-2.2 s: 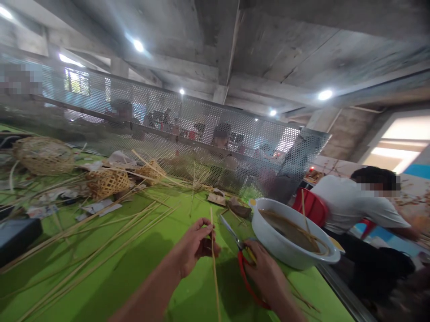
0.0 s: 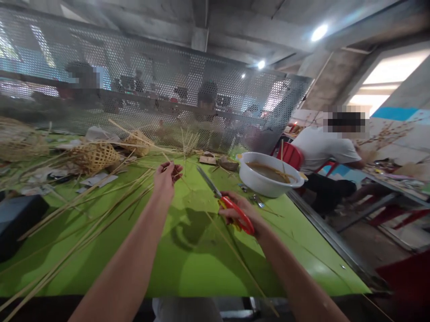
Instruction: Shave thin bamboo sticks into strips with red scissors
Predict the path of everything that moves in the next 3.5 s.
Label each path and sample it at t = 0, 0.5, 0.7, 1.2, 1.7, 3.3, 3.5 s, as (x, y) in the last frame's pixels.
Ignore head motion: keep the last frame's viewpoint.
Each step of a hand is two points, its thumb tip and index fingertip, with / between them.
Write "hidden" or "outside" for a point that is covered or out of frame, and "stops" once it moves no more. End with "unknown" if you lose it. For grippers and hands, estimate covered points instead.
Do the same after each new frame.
scissors with red and yellow handles: (221, 198) (226, 191) (231, 180) (228, 188) (233, 185) (234, 186) (244, 180)
thin bamboo strip: (225, 235) (222, 197) (223, 190) (197, 182) (218, 186) (218, 193) (211, 192)
left hand: (175, 163)/(172, 163) (194, 167)/(195, 169) (219, 180)/(220, 184) (206, 173)/(204, 179) (228, 193)/(222, 196) (230, 191)/(224, 198) (219, 188)/(218, 192)
right hand: (221, 211)/(218, 197) (219, 204)/(222, 189) (221, 189)/(226, 179) (234, 187)/(221, 186) (237, 183)/(225, 189) (235, 185)/(231, 192) (245, 179)/(241, 182)

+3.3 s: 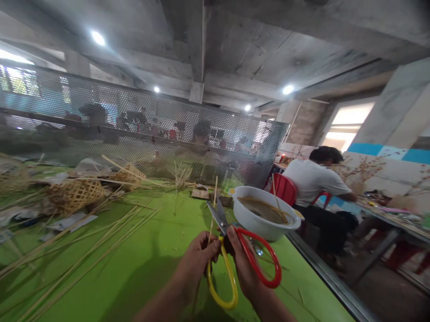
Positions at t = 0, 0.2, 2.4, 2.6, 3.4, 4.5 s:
scissors with red and yellow handles: (227, 233) (237, 225) hidden hidden (243, 220) (253, 219)
thin bamboo strip: (209, 241) (202, 238) hidden hidden (192, 273) (185, 225)
left hand: (222, 240)/(217, 248) (211, 234)/(211, 236) unknown
right hand: (228, 232)/(224, 240) (238, 224)/(235, 226) unknown

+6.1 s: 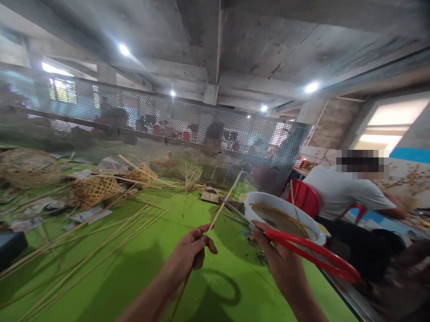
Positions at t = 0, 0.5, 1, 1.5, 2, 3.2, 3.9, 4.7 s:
scissors with red and yellow handles: (259, 228) (241, 244) (247, 240) (241, 250) (245, 244) (247, 243) (245, 245) (238, 253)
right hand: (255, 234)/(249, 223) (236, 244)/(232, 238) (237, 245)/(233, 239) (236, 249)/(232, 244) (235, 249)/(231, 243) (239, 249)/(235, 242) (236, 252)/(233, 245) (235, 254)/(232, 248)

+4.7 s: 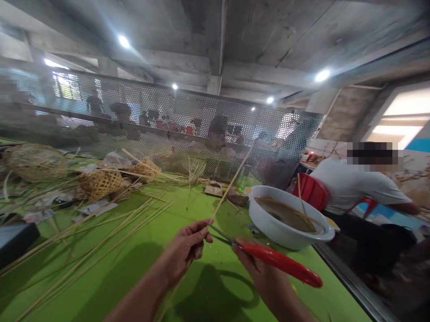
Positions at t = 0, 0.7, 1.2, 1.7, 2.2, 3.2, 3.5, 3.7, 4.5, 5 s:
scissors with red and yellow handles: (242, 245) (249, 239) (250, 237) (242, 246) (247, 239) (245, 240) (241, 245) (240, 247) (240, 248) (244, 242)
left hand: (211, 232)/(214, 223) (211, 232)/(214, 223) (210, 242)/(217, 222) (211, 236)/(213, 222) (210, 234)/(212, 222) (208, 234)/(214, 224) (208, 238)/(214, 224) (208, 237)/(214, 223) (208, 234)/(210, 222) (208, 233)/(209, 224)

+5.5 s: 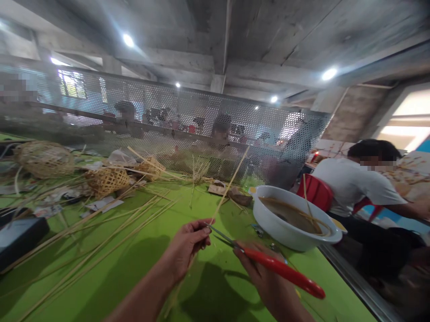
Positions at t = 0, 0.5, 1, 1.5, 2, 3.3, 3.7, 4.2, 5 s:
scissors with red and yellow handles: (242, 249) (248, 243) (247, 244) (241, 250) (256, 238) (261, 239) (270, 233) (255, 236) (249, 243)
thin bamboo strip: (209, 228) (211, 227) (211, 227) (210, 228) (217, 226) (244, 236) (220, 228) (215, 231) (212, 230)
left hand: (213, 231)/(214, 221) (214, 232)/(214, 222) (213, 233)/(215, 222) (213, 232)/(215, 223) (216, 233)/(218, 224) (216, 250)/(216, 254) (211, 238)/(217, 235) (216, 238)/(222, 230) (213, 241)/(216, 227)
right hand: (240, 253)/(236, 249) (243, 250)/(239, 246) (241, 251)/(236, 248) (240, 251)/(236, 249) (247, 243)/(243, 234) (256, 241)/(252, 237) (264, 233)/(258, 226) (248, 246)/(244, 238) (245, 249)/(241, 244)

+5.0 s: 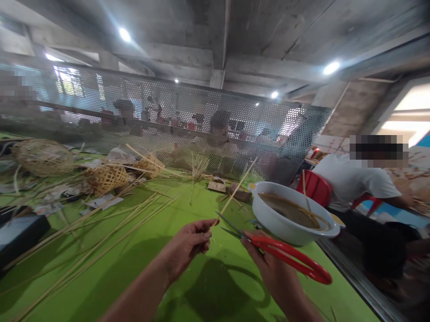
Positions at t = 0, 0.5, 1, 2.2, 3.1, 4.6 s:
scissors with red and yellow handles: (249, 238) (239, 249) (248, 238) (246, 243) (246, 242) (240, 246)
right hand: (244, 244)/(240, 239) (239, 251)/(233, 247) (242, 247)/(237, 242) (240, 249)/(236, 241) (241, 247)/(237, 244) (237, 251)/(234, 248)

